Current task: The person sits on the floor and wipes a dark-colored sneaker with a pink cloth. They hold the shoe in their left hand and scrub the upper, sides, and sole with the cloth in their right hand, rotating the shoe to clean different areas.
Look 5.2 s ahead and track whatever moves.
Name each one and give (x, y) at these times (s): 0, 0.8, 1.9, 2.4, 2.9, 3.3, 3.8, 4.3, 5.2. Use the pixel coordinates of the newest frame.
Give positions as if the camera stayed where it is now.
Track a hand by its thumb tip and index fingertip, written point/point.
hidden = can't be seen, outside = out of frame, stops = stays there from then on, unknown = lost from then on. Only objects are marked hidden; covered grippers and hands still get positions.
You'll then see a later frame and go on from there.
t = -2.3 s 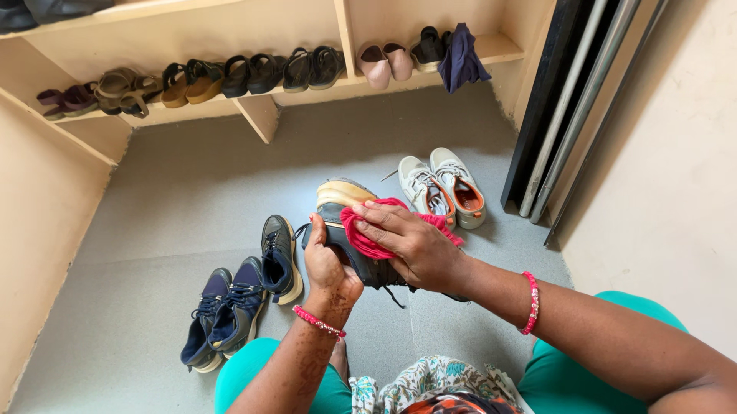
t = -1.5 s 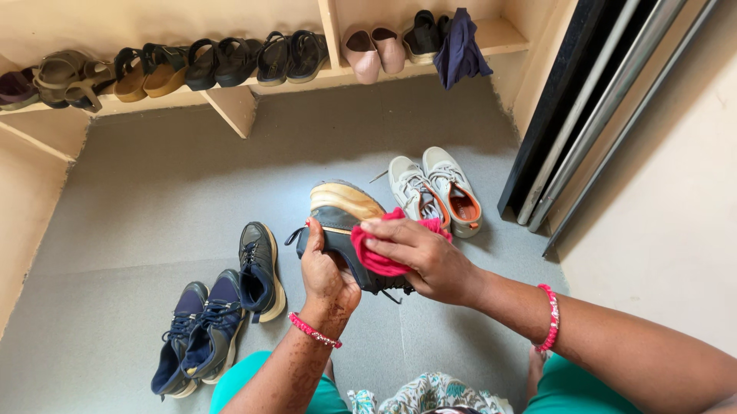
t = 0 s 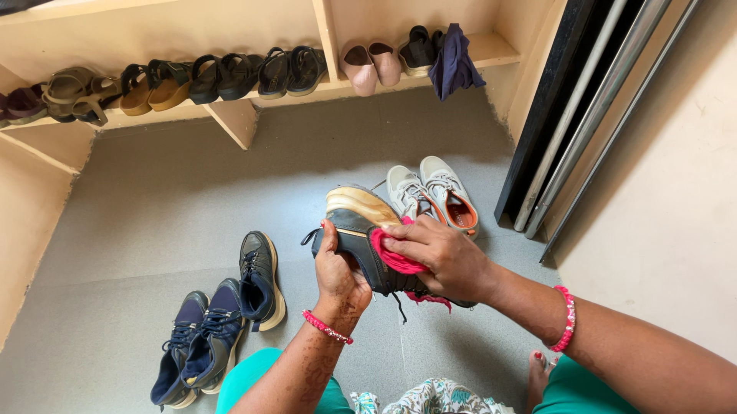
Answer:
dark sneaker with tan sole: (378, 248) (388, 251) (376, 243) (380, 245) (376, 232) (361, 227) stops
pink cloth: (398, 253) (412, 244) (399, 253) (403, 242) (404, 244) (403, 245) (400, 242) (401, 241) (406, 246)
left hand: (320, 220)/(358, 212) (330, 220)/(368, 214) (320, 216)/(359, 210) (331, 218)/(368, 209) (309, 214)/(347, 201) (289, 213)/(324, 197) (308, 215)/(344, 204) (287, 212)/(325, 198) (295, 213)/(333, 200)
right hand: (409, 268)/(385, 240) (410, 255)/(403, 234) (407, 274)/(382, 245) (404, 267)/(377, 226) (392, 282)/(366, 260) (401, 292)/(383, 282) (395, 275)/(395, 218) (401, 278)/(387, 262) (404, 276)/(391, 260)

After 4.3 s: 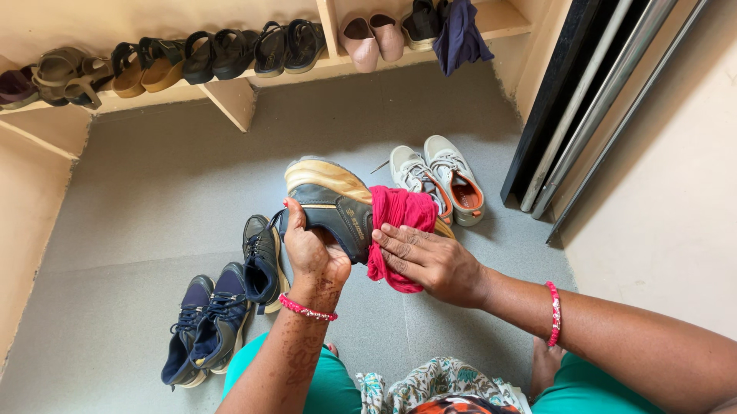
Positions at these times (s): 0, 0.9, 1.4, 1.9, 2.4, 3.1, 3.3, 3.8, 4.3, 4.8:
dark sneaker with tan sole: (357, 216) (362, 219) (368, 224) (359, 215) (359, 216) (348, 210) (346, 209) (345, 208) (376, 220) (374, 225)
pink cloth: (401, 228) (406, 233) (406, 222) (409, 232) (407, 225) (410, 218) (413, 229) (409, 221) (430, 211) (423, 247)
left hand: (282, 201)/(321, 185) (290, 202)/(329, 187) (295, 203)/(335, 189) (286, 201)/(323, 185) (283, 201)/(322, 183) (270, 203)/(309, 183) (265, 201)/(302, 181) (266, 200)/(305, 180) (298, 198)/(339, 185) (302, 202)/(342, 190)
right hand: (402, 266)/(386, 250) (404, 264)/(390, 248) (406, 243)/(399, 216) (409, 267)/(388, 255) (408, 248)/(397, 219) (412, 240)/(405, 221) (406, 259)/(393, 244) (414, 248)/(407, 224) (424, 224)/(419, 192) (431, 258)/(407, 233)

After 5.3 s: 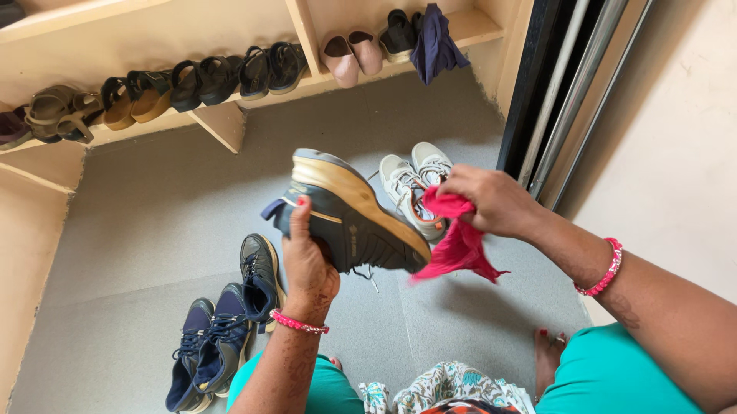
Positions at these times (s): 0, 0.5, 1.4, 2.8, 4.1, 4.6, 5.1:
dark sneaker with tan sole: (352, 220) (386, 247) (382, 258) (405, 264) (363, 252) (382, 262) (399, 261)
pink cloth: (456, 239) (408, 228) (426, 242) (479, 290) (406, 244) (437, 259) (464, 281)
left hand: (299, 203)/(318, 195) (393, 241)/(393, 224) (423, 271)/(415, 261) (431, 292)/(421, 284) (393, 248)/(389, 240) (423, 285)/(404, 279) (424, 293)/(412, 284)
right hand: (457, 212)/(437, 195) (411, 243)/(394, 214) (414, 240)/(397, 208) (434, 223)/(424, 226) (418, 245)/(392, 214) (426, 237)/(404, 220) (442, 226)/(420, 226)

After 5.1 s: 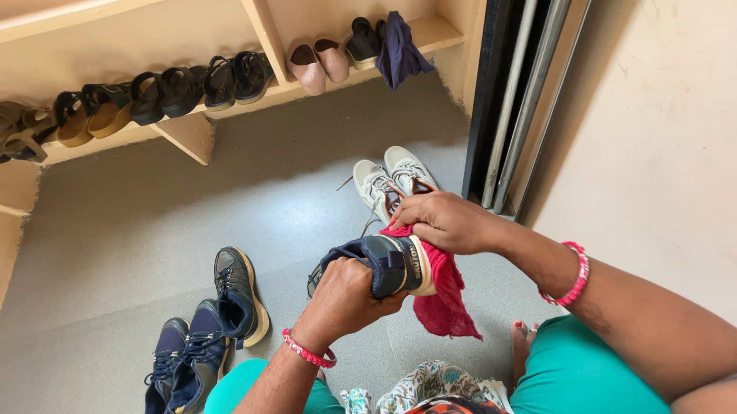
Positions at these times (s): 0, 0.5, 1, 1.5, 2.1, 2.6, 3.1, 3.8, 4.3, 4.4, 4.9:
dark sneaker with tan sole: (374, 267) (352, 255) (349, 277) (365, 274) (367, 264) (350, 264) (331, 256) (356, 288) (386, 286) (381, 282) (360, 261)
pink cloth: (439, 283) (388, 231) (386, 259) (431, 261) (422, 271) (378, 229) (368, 258) (385, 241) (457, 277) (455, 290) (394, 223)
left hand: (400, 297)/(388, 289) (387, 271)/(378, 262) (368, 251)/(368, 244) (396, 298)/(383, 291) (399, 285)/(385, 283) (376, 256)/(372, 248) (336, 232)/(335, 226) (383, 271)/(382, 264) (410, 319)/(401, 303) (408, 309)/(398, 298) (394, 273)/(383, 267)
right hand: (416, 230)/(394, 231) (400, 241)/(378, 208) (386, 258)/(361, 222) (418, 236)/(393, 233) (406, 242)/(391, 221) (393, 249)/(370, 207) (383, 265)/(360, 240) (379, 234)/(370, 210) (391, 241)/(399, 257) (391, 236)/(399, 252) (400, 230)/(378, 209)

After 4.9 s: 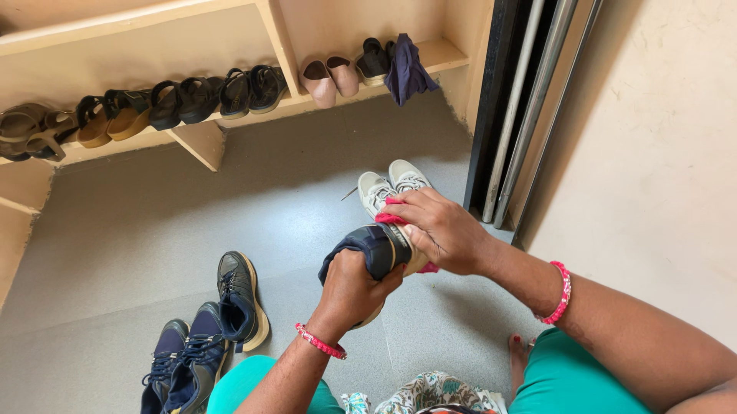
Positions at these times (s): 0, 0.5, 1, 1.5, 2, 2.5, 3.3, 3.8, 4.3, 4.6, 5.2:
dark sneaker with tan sole: (368, 260) (359, 270) (355, 269) (338, 255) (344, 247) (362, 266) (332, 248) (363, 260) (347, 259) (358, 259) (372, 263)
pink cloth: (403, 224) (380, 216) (368, 221) (351, 240) (397, 243) (353, 208) (384, 261) (406, 252) (361, 234) (397, 247) (402, 229)
left hand: (401, 273)/(390, 266) (369, 238)/(377, 242) (327, 219)/(339, 221) (282, 211)/(289, 209) (295, 213)/(300, 208) (318, 225)/(323, 218) (281, 215)/(284, 213) (346, 229)/(356, 227) (294, 216)/(302, 214) (314, 220)/(317, 215) (346, 232)/(354, 231)
right hand: (408, 231)/(388, 211) (396, 255)/(378, 196) (368, 298)/(370, 218) (369, 281)/(352, 233) (401, 239)/(386, 216) (382, 247)/(361, 216) (401, 279)/(378, 267) (395, 224)/(364, 196) (380, 267)/(364, 244) (386, 238)/(379, 218) (405, 221)/(383, 195)

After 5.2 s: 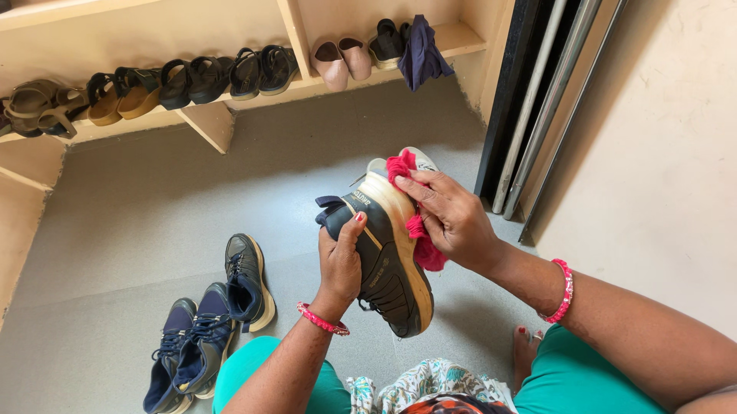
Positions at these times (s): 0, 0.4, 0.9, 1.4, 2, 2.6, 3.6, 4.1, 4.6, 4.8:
dark sneaker with tan sole: (383, 251) (359, 245) (383, 255) (359, 244) (369, 252) (331, 225) (324, 224) (301, 213) (306, 212) (324, 219)
pink cloth: (417, 216) (392, 228) (419, 244) (388, 229) (378, 208) (387, 251) (384, 241) (401, 287) (419, 293) (431, 279)
left hand: (358, 218)/(366, 217) (318, 204)/(323, 202) (361, 215)/(371, 213) (319, 205)/(321, 205) (326, 203)/(331, 200) (274, 190)/(278, 188) (264, 192)/(270, 190) (220, 191)/(241, 183) (205, 194)/(241, 180) (269, 186)/(285, 185)
right hand: (419, 208)/(399, 180) (397, 251)/(381, 233) (402, 211)/(382, 179) (398, 251)/(382, 236) (381, 240)/(360, 212) (402, 268)/(392, 268) (398, 262)/(382, 253) (397, 263)/(389, 260) (420, 264)/(410, 265) (427, 241)/(413, 241)

